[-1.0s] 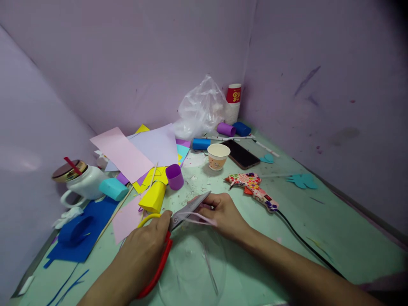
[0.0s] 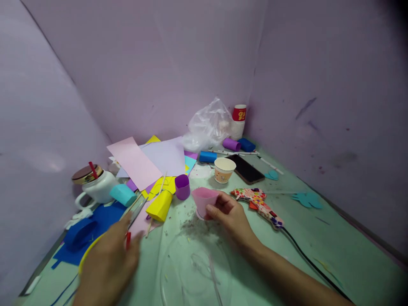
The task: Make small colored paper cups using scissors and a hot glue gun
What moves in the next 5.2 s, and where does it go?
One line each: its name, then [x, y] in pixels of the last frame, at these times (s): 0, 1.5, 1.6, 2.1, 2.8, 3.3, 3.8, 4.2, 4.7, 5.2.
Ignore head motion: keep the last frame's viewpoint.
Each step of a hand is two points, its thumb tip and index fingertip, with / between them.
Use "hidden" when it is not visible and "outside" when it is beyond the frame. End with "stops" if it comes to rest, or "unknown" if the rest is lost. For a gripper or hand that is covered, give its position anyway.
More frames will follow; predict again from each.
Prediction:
pink paper cup: [204, 203] [205, 219] [203, 218] [203, 220] [203, 218] [202, 222] [202, 210] [204, 212] [201, 187] [199, 188]
right hand: [205, 206]/[205, 195] [201, 212]/[203, 207] [202, 211]/[204, 205] [203, 211]/[204, 210] [203, 213]/[203, 210] [204, 245]/[189, 200] [198, 228]/[196, 195] [196, 226]/[195, 205] [200, 195]/[200, 187] [200, 196]/[194, 186]

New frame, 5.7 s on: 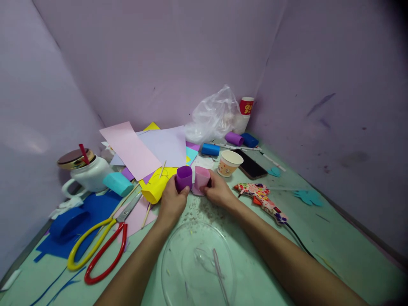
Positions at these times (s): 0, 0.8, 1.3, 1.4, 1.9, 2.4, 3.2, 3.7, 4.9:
purple paper cup: [184, 178] [185, 182] [185, 182] [184, 182] [185, 182] [185, 183] [181, 182] [178, 179] [194, 190]
left hand: [187, 186]/[183, 177] [187, 193]/[181, 181] [187, 193]/[180, 182] [187, 193]/[180, 182] [187, 192]/[181, 182] [187, 194]/[181, 182] [186, 192]/[179, 182] [185, 188]/[183, 187] [186, 189]/[184, 181]
right hand: [202, 189]/[197, 177] [202, 191]/[194, 181] [200, 192]/[192, 182] [201, 192]/[192, 182] [195, 189]/[195, 176] [200, 192]/[194, 177] [201, 191]/[195, 179] [201, 191]/[195, 180] [191, 191]/[190, 177]

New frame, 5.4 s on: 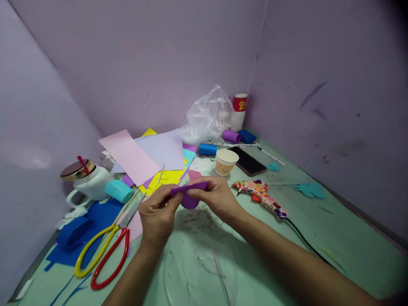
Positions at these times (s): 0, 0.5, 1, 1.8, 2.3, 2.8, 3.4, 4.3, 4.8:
scissors with red and yellow handles: [121, 227] [121, 227] [121, 226] [106, 214] [144, 235] [160, 225] [160, 226] [160, 231] hidden
purple paper cup: [189, 193] [190, 193] [187, 200] [201, 205] [201, 207] [207, 211] [207, 213] [207, 212] [200, 204]
left hand: [181, 193]/[181, 189] [182, 191]/[182, 186] [96, 247]/[104, 230] [100, 223]/[94, 221] [156, 242]/[150, 223] [148, 237]/[159, 207] [137, 238]/[158, 209] [141, 238]/[161, 216] unknown
right hand: [186, 193]/[185, 186] [187, 192]/[187, 186] [184, 198]/[185, 191] [198, 200]/[199, 196] [197, 206]/[198, 202] [196, 209]/[194, 206] [196, 210]/[192, 209] [201, 209]/[194, 212] [198, 202]/[196, 199]

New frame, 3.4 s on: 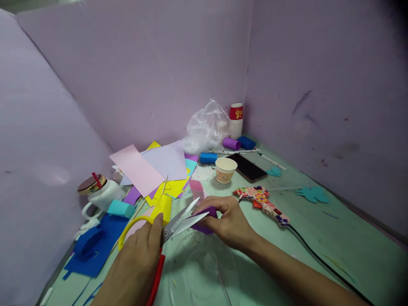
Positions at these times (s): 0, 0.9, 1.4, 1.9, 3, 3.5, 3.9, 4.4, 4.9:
scissors with red and yellow handles: [163, 235] [163, 239] hidden hidden [136, 228] stops
purple paper cup: [204, 221] [204, 220] [199, 213] [191, 226] [190, 207] [189, 216] [188, 220] [185, 212] [183, 200]
right hand: [194, 219]/[190, 218] [199, 218]/[192, 220] [196, 211]/[195, 208] [189, 224]/[189, 223] [193, 206]/[186, 196] [186, 234]/[182, 199] [191, 224]/[188, 216] [197, 209]/[196, 196] [194, 200]/[193, 183]

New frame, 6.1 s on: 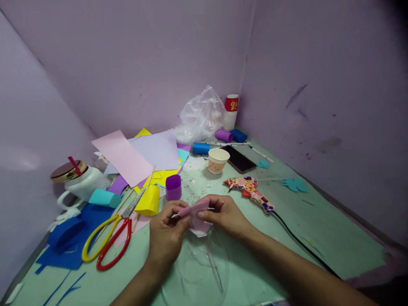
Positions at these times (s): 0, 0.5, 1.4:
pink paper cup: [198, 216] [200, 219] [186, 212]
left hand: [191, 215]/[190, 218] [188, 215]/[187, 219] [202, 228]/[201, 204]
right hand: [197, 217]/[195, 210] [198, 216]/[195, 212] [203, 226]/[188, 212]

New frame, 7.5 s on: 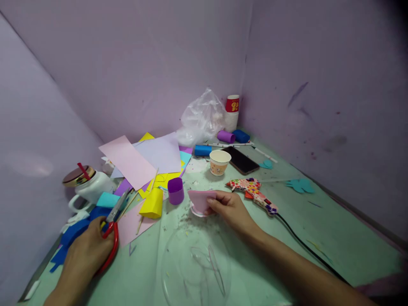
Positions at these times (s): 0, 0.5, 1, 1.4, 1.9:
scissors with red and yellow handles: [110, 222] [134, 223] [124, 222] [114, 224] [114, 224]
pink paper cup: [201, 203] [204, 208] [201, 195] [196, 212] [196, 216]
left hand: [112, 222]/[108, 221] [129, 228]/[129, 220] [142, 225]/[135, 209] [199, 223]/[196, 197] [209, 228]/[200, 202]
right hand: [205, 201]/[198, 199] [206, 197]/[205, 206] [208, 196]/[203, 205] [197, 230]/[191, 196] [203, 237]/[203, 208]

